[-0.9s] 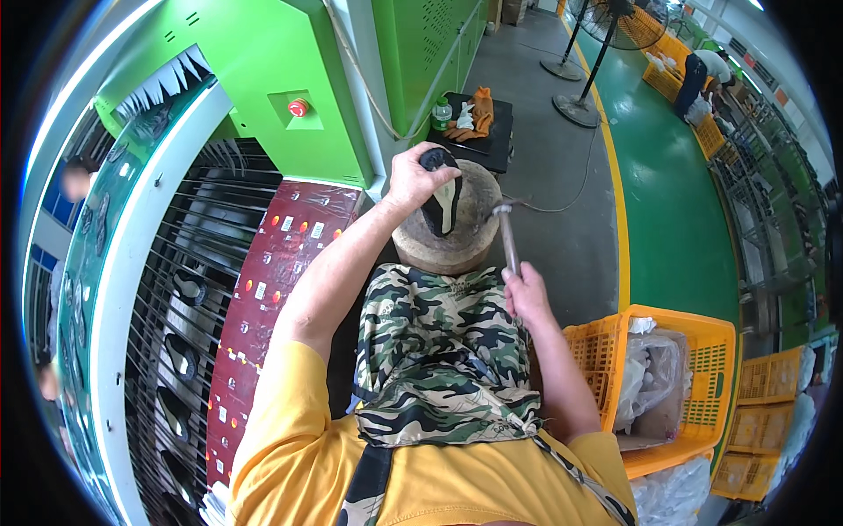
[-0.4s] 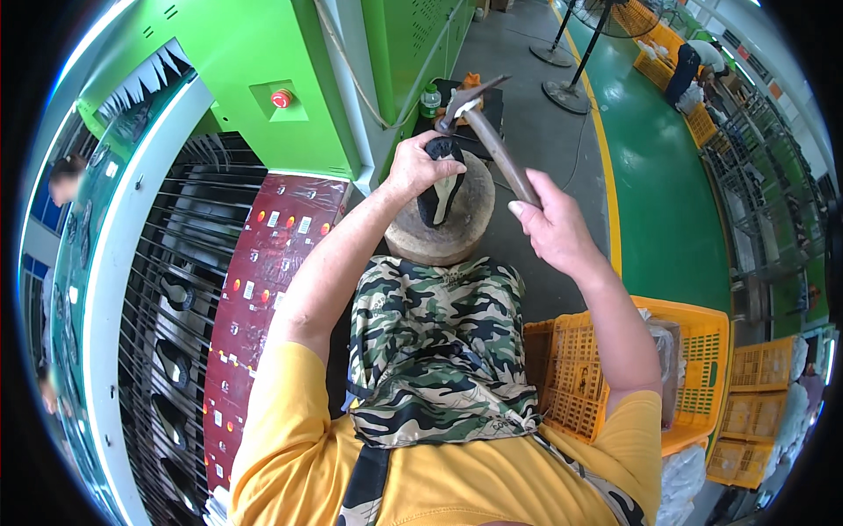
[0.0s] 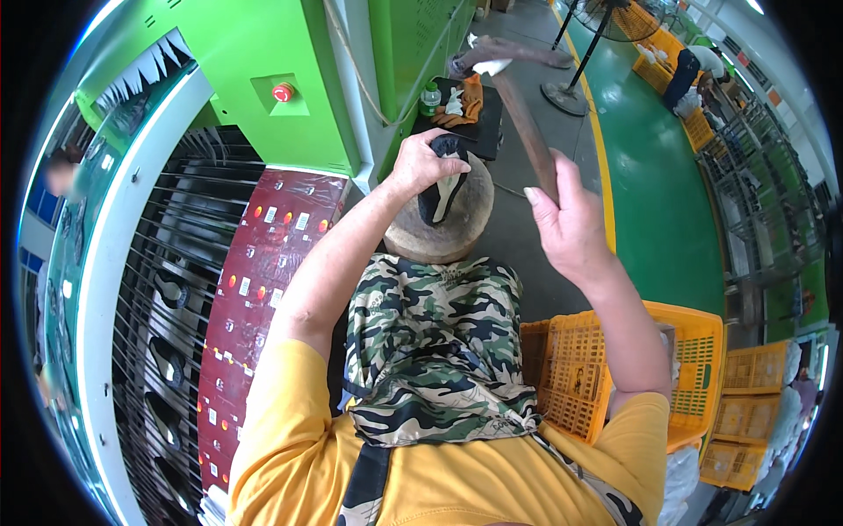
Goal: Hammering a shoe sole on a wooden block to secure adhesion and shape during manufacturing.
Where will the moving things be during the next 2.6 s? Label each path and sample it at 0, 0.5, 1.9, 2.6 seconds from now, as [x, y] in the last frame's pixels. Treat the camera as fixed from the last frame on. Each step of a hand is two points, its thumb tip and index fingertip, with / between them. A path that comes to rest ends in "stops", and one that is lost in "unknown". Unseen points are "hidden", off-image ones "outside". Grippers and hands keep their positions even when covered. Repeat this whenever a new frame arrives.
black shoe with cream sole: [443, 183] [443, 179] [435, 298] [434, 299]
wooden-handled hammer: [522, 116] [509, 133] [480, 234] [555, 124]
left hand: [467, 169]/[458, 146] [463, 167]/[454, 141] [431, 284]/[436, 285] [432, 279]/[440, 283]
right hand: [531, 190]/[545, 153] [526, 190]/[537, 156] [494, 257]/[498, 250] [520, 182]/[526, 173]

